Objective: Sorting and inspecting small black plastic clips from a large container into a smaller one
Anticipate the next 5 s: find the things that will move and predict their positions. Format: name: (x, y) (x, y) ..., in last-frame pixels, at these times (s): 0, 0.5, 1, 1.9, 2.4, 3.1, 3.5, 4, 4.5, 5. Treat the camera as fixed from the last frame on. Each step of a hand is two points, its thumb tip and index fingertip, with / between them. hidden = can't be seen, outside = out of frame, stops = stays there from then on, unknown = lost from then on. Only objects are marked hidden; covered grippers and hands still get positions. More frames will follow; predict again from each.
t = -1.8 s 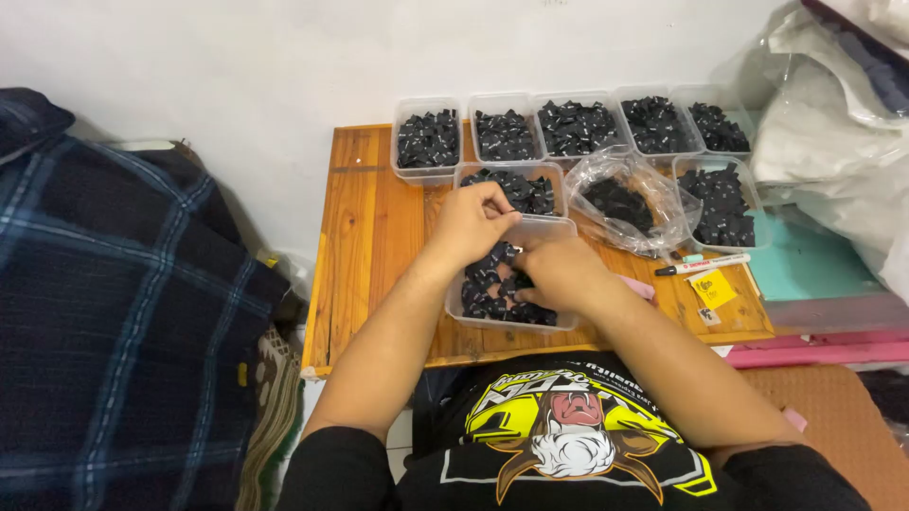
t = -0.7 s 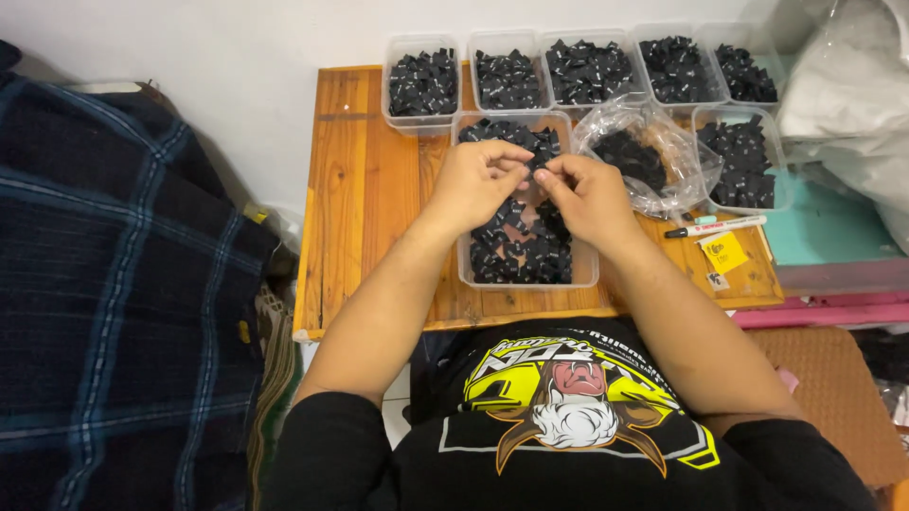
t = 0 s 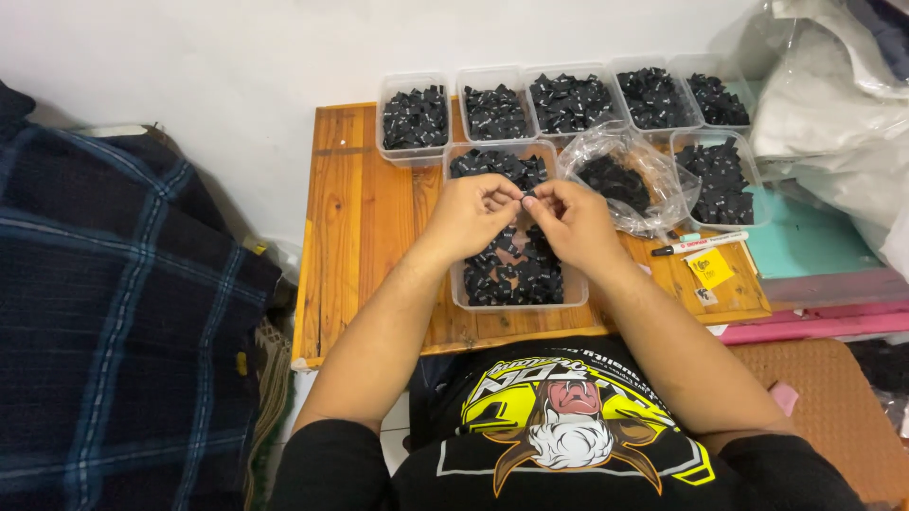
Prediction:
small black plastic clip: (524, 197) (523, 196) (498, 168) hidden hidden hidden hidden hidden hidden hidden
small black plastic clip: hidden hidden hidden (523, 203) (523, 202) (512, 176) hidden hidden hidden hidden
small black plastic clip: hidden hidden hidden hidden hidden hidden hidden (512, 230) (516, 224) (528, 202)
left hand: (515, 206)/(522, 198) (515, 205)/(520, 195) (500, 176)/(490, 164) (512, 209)/(520, 182) (519, 216)/(526, 192) (509, 184)/(514, 164) (511, 183)/(509, 173) (510, 172)/(511, 167) (505, 185)/(501, 165) (508, 188)/(514, 180)
right hand: (527, 201)/(531, 198) (523, 202)/(529, 203) (522, 264)/(528, 250) (523, 212)/(533, 203) (530, 205)/(531, 190) (523, 249)/(526, 241) (523, 266)/(526, 251) (513, 239)/(516, 231) (521, 228)/(518, 221) (534, 207)/(549, 206)

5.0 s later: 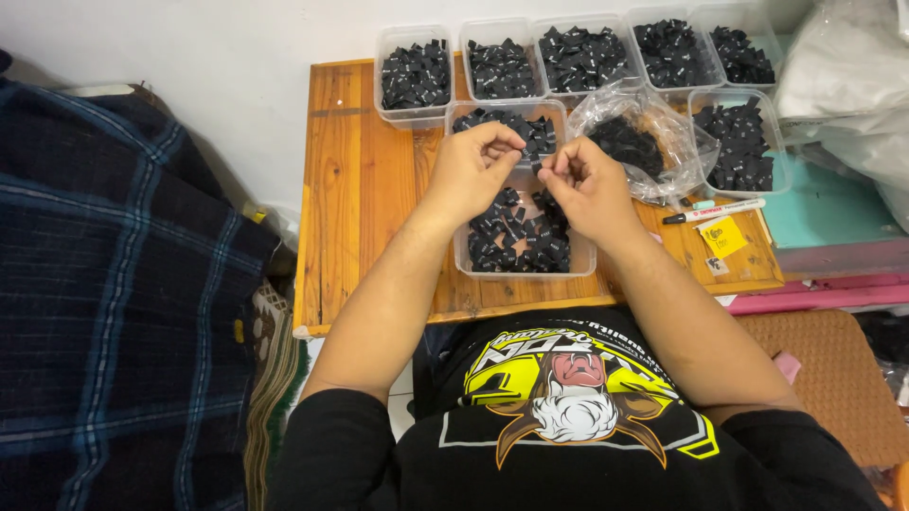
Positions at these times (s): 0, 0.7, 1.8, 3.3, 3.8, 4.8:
left hand: (516, 152)/(522, 143) (510, 149)/(517, 142) (507, 137)/(513, 118) (521, 160)/(528, 149) (531, 178)/(537, 165) (526, 164)/(523, 122)
right hand: (543, 173)/(559, 172) (525, 229)/(534, 211) (533, 226)/(545, 215) (540, 177)/(538, 143) (539, 174)/(536, 140) (525, 239)/(531, 213)

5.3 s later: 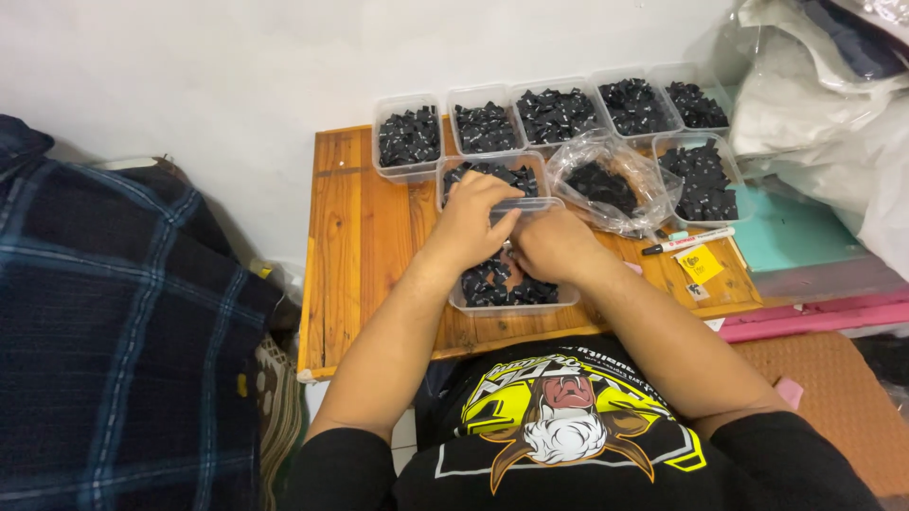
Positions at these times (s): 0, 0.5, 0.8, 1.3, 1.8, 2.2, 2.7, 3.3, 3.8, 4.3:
small black plastic clip: hidden hidden hidden hidden hidden (513, 236) (516, 212) (496, 185) hidden hidden
left hand: (516, 213)/(522, 198) (507, 220)/(520, 202) (503, 205)/(507, 198) (494, 205)/(507, 206) (491, 203)/(507, 208) (492, 204)/(503, 205) (512, 220)/(517, 212) (496, 191)/(502, 184) (496, 189)/(497, 163) (503, 205)/(514, 191)
right hand: (515, 254)/(525, 241) (519, 225)/(515, 206) (508, 244)/(515, 221) (521, 264)/(530, 251) (522, 262)/(527, 250) (514, 240)/(516, 237) (519, 223)/(526, 202) (506, 249)/(510, 229) (506, 270)/(513, 242) (512, 256)/(517, 244)

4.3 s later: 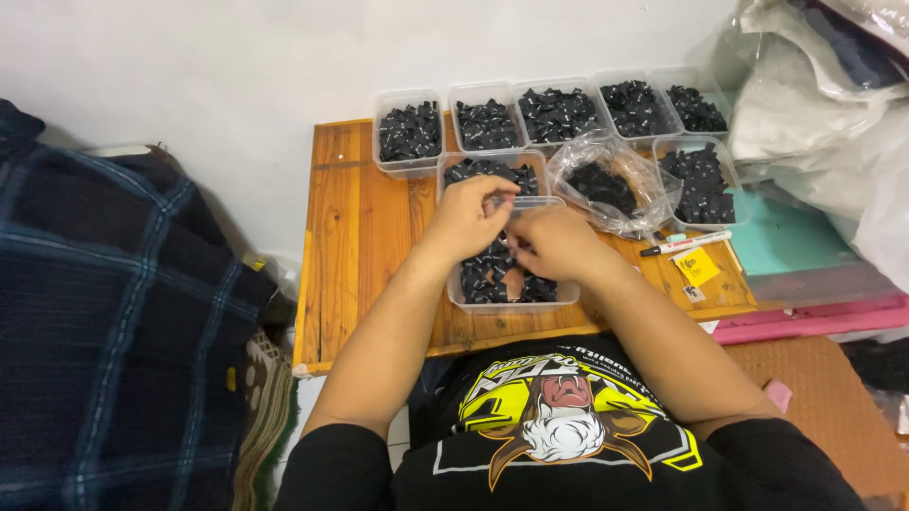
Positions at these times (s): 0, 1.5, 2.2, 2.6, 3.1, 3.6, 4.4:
small black plastic clip: hidden (510, 225) (513, 214) (517, 209) (515, 207) (521, 210) (501, 188)
left hand: (506, 205)/(519, 191) (504, 202)/(519, 199) (506, 209)/(518, 199) (508, 209)/(520, 196) (505, 208)/(514, 204) (516, 220)/(522, 204) (492, 189)/(500, 182)
right hand: (513, 256)/(518, 244) (514, 231)/(516, 222) (515, 226)/(517, 218) (518, 215)/(518, 207) (522, 214)/(522, 207) (526, 213)/(525, 190) (520, 220)/(519, 194)

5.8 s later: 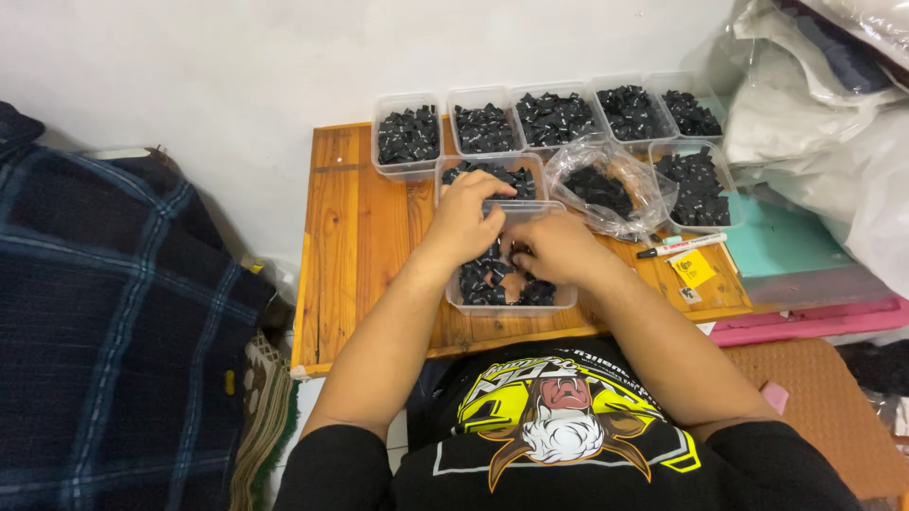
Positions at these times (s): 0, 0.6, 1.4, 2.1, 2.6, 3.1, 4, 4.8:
small black plastic clip: hidden hidden hidden hidden (506, 237) (513, 213) hidden hidden
left hand: (497, 211)/(513, 197) (504, 230)/(516, 210) (497, 211)/(511, 191) (497, 206)/(500, 200) (494, 204)/(506, 203) (509, 209)/(512, 203) (497, 190)/(507, 182) (499, 216)/(518, 201)
right hand: (515, 261)/(509, 247) (520, 236)/(522, 223) (508, 224)/(512, 209) (504, 265)/(510, 245) (508, 242)/(508, 235) (515, 229)/(517, 221) (512, 281)/(521, 265) (509, 242)/(511, 228)

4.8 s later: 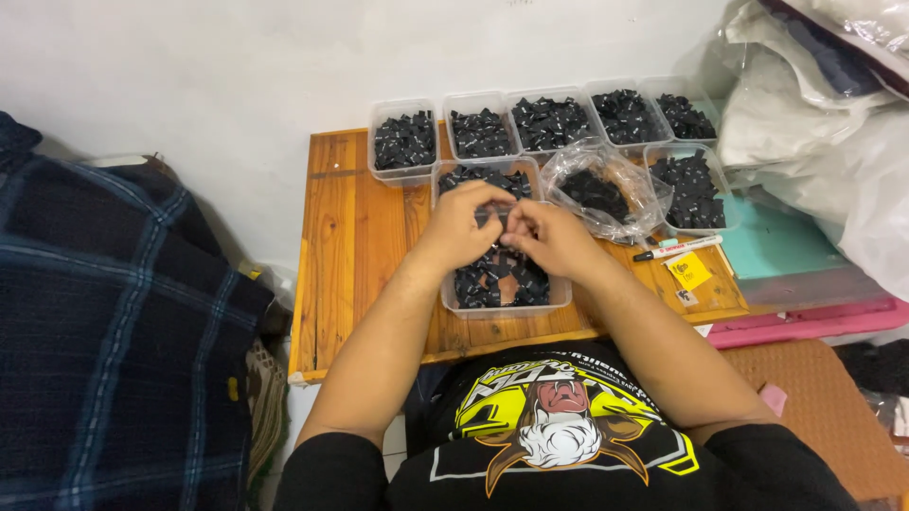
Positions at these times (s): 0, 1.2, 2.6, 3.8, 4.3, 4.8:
small black plastic clip: hidden hidden hidden (501, 247) (507, 218) (506, 214)
right hand: (505, 245)/(507, 231) (504, 270)/(514, 260) (516, 212)/(517, 198) (502, 256)/(505, 246) (509, 224)/(504, 228) (512, 220)/(505, 205)

